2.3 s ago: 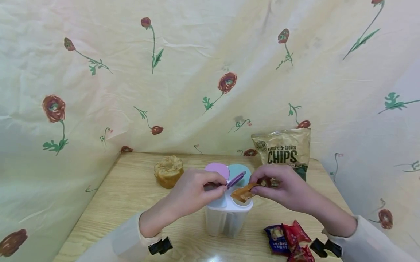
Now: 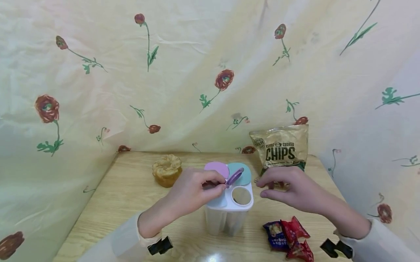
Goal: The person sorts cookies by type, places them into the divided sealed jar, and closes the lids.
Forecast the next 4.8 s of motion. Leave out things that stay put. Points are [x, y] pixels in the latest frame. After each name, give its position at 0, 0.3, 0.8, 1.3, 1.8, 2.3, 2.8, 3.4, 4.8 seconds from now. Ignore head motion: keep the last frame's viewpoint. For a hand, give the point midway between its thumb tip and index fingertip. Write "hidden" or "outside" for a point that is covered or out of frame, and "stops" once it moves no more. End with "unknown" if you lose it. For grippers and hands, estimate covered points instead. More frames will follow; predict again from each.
left hand: [232, 187] [232, 187] [232, 187] [232, 187] [233, 188] [233, 189] [228, 180] [214, 179] [215, 178]
right hand: [267, 192] [286, 196] [300, 214] [306, 220] [287, 198] [257, 174] [255, 179] [263, 196] [251, 184]

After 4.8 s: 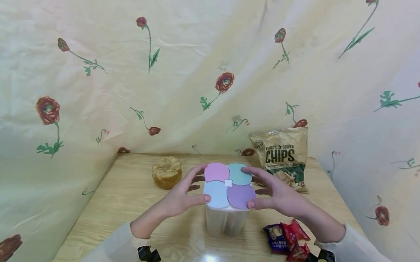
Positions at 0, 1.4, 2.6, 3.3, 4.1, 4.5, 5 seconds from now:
left hand: [216, 179] [211, 176] [205, 213] [203, 192] [216, 182] [216, 181] [224, 184]
right hand: [252, 186] [259, 227] [257, 203] [258, 194] [255, 187] [255, 189] [256, 199]

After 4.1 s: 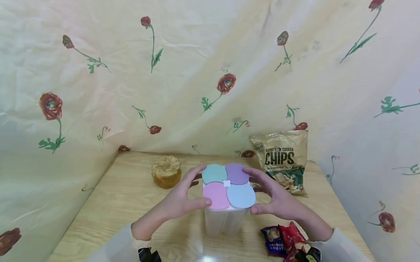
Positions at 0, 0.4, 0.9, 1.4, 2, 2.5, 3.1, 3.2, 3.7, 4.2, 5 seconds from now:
left hand: [216, 182] [216, 181] [224, 184] [223, 186] [224, 186] [227, 190] [235, 191] stops
right hand: [254, 188] [254, 190] [255, 200] [254, 201] [257, 195] [254, 177] [251, 174] [251, 173] [263, 176] [290, 192] [306, 224]

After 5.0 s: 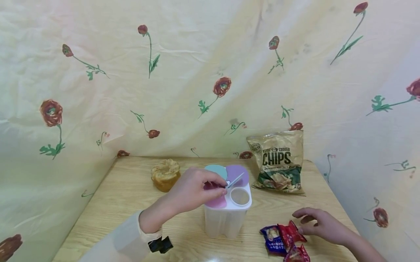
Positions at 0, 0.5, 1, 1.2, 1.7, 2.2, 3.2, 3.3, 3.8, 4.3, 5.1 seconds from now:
red cookie packet: [291, 234] [291, 234] [284, 231] [285, 232] [285, 232] [286, 220] [259, 180] [252, 182] [241, 191] [242, 193] [227, 222]
right hand: [304, 222] [300, 225] [297, 225] [297, 222] [299, 228] [301, 219] [274, 176] [268, 178] [251, 189] [242, 197] [247, 193]

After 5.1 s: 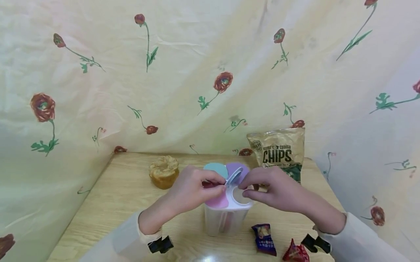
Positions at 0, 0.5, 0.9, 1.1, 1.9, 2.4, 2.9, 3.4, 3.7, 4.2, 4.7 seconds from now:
blue cookie packet: [264, 239] [264, 239] [264, 239] [264, 239] [264, 239] [265, 241] [267, 224] [276, 192] [264, 186] [247, 191] [244, 194]
right hand: [249, 193] [271, 191] [273, 205] [275, 212] [269, 226] [269, 227] [272, 212] [287, 184] [279, 177] [261, 188] [250, 196]

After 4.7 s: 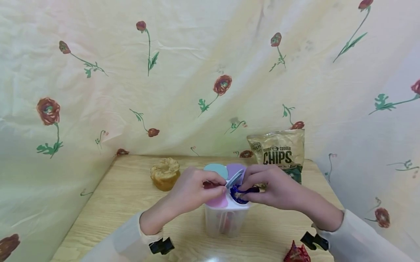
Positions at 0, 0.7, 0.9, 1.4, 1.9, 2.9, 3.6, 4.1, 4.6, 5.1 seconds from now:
blue cookie packet: [241, 193] [237, 196] [238, 195] [227, 220] stops
red cookie packet: [297, 254] [297, 254] [297, 254] [297, 254] [297, 254] [297, 254] [299, 248] [292, 252] stops
right hand: [249, 196] [245, 201] [245, 200] [245, 202] [271, 197] [313, 239] [308, 243] [301, 244] [300, 243] [298, 246]

